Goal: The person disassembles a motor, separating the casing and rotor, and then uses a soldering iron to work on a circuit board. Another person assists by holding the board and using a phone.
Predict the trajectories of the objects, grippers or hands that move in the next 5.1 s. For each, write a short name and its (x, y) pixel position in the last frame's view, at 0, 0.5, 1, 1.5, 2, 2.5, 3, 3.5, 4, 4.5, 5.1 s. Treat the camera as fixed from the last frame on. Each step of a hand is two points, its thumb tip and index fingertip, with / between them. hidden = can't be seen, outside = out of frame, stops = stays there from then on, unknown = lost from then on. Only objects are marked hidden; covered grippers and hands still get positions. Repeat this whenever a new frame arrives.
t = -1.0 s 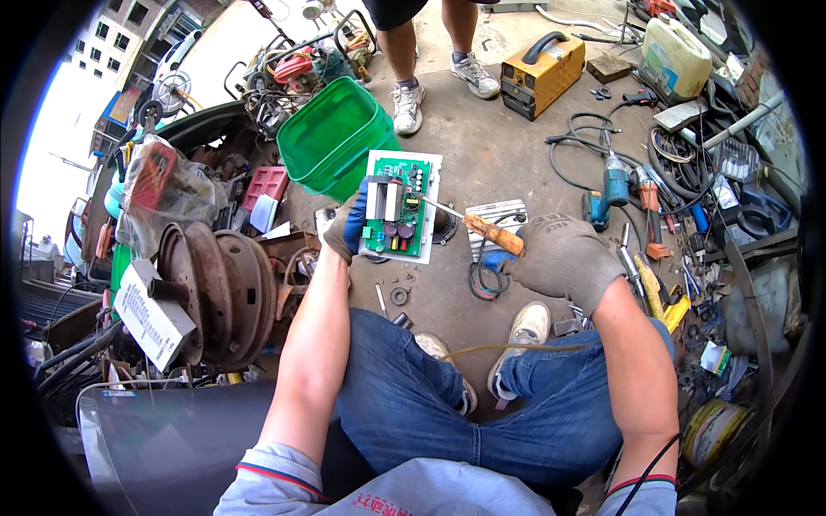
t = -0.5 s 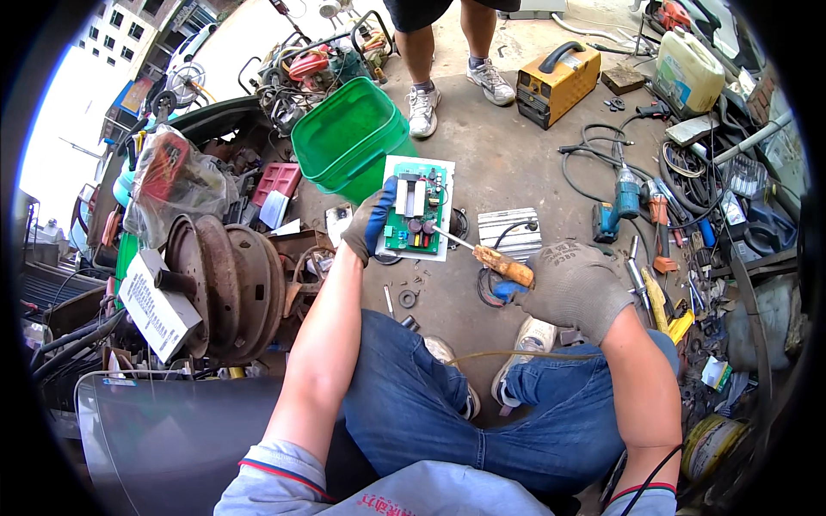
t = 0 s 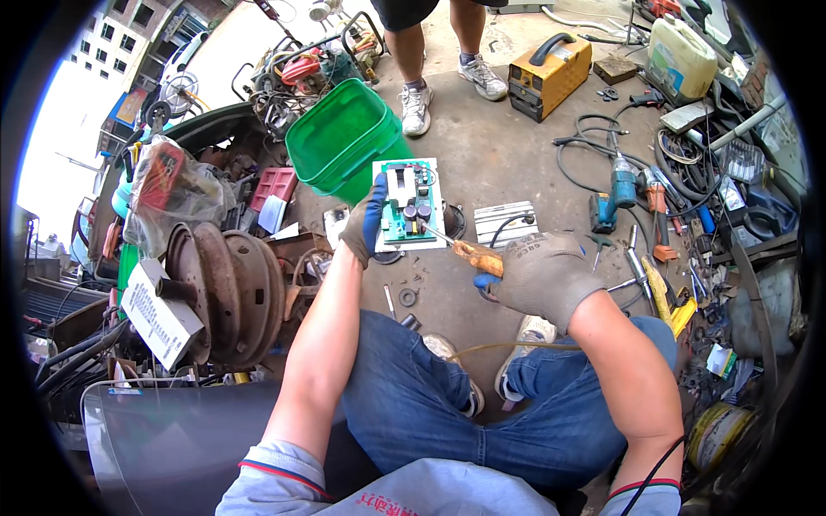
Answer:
green circuit board on metal plate: (409, 205) (412, 203) (398, 186) (391, 168) (393, 173) (393, 178) (406, 180) (405, 181) (410, 184) (401, 196) (406, 197)
soldering iron with wooden handle: (472, 254) (476, 241) (473, 251) (489, 241) (513, 232) (505, 240) (508, 207) (500, 213) (509, 191) (483, 258) (592, 185)
left hand: (386, 174)/(420, 174) (383, 172)/(415, 171) (376, 176)/(385, 172) (375, 181)/(378, 171) (392, 189)/(377, 177) (393, 194)/(373, 176) (406, 200)/(387, 183) (405, 197)/(390, 189) (409, 201)/(392, 186) (389, 186)/(393, 182) (356, 176)/(399, 158)
right hand: (486, 281)/(517, 271) (503, 273)/(528, 262) (486, 283)/(524, 270) (512, 280)/(538, 267) (530, 282)/(547, 262) (523, 280)/(548, 261) (526, 248)/(551, 236) (518, 247)/(544, 234) (517, 238)/(542, 228) (501, 291)/(532, 277) (569, 186)/(568, 199)

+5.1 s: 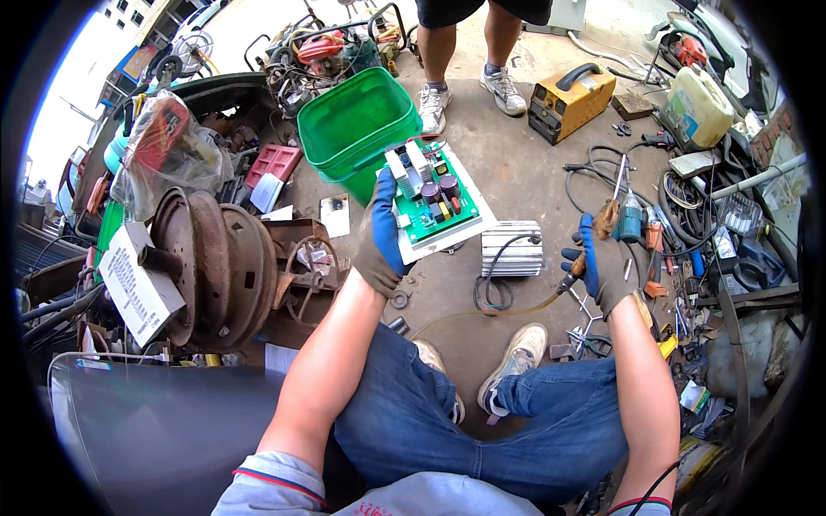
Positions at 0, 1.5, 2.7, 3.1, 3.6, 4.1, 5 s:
green circuit board on metal plate: (432, 200) (528, 271) (521, 283) stops
left hand: (385, 168)/(430, 157) (458, 221)/(485, 227) (469, 273)/(460, 233) (463, 264)/(466, 234) (454, 241)/(470, 242) (448, 235)/(476, 235) (473, 252)/(471, 224)
right hand: (586, 214)/(580, 226) (594, 265)/(560, 261) (607, 258)/(565, 255) (607, 261)/(567, 257) (598, 259)/(560, 262) (573, 278)/(565, 258) (596, 260)/(560, 256)

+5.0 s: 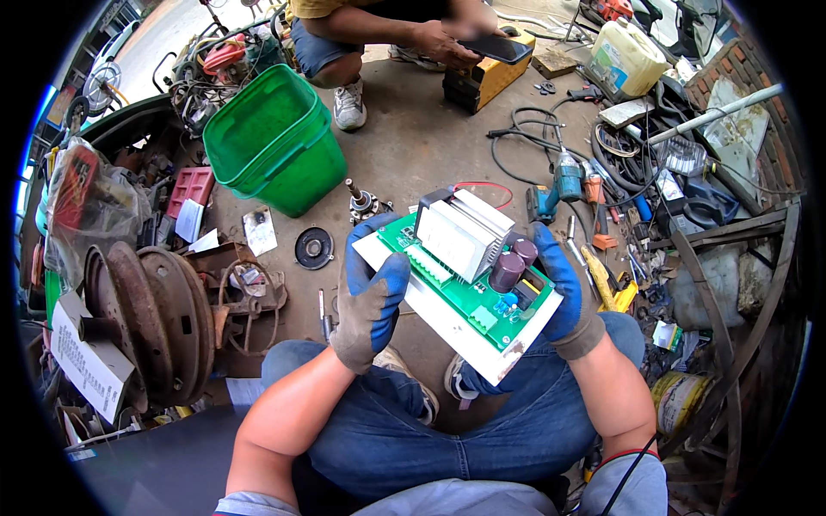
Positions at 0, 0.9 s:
green circuit board on metal plate: (462, 277) (443, 266)
left hand: (400, 254)/(393, 219) (377, 239)/(425, 224)
right hand: (541, 233)/(500, 236) (510, 290)/(501, 258)

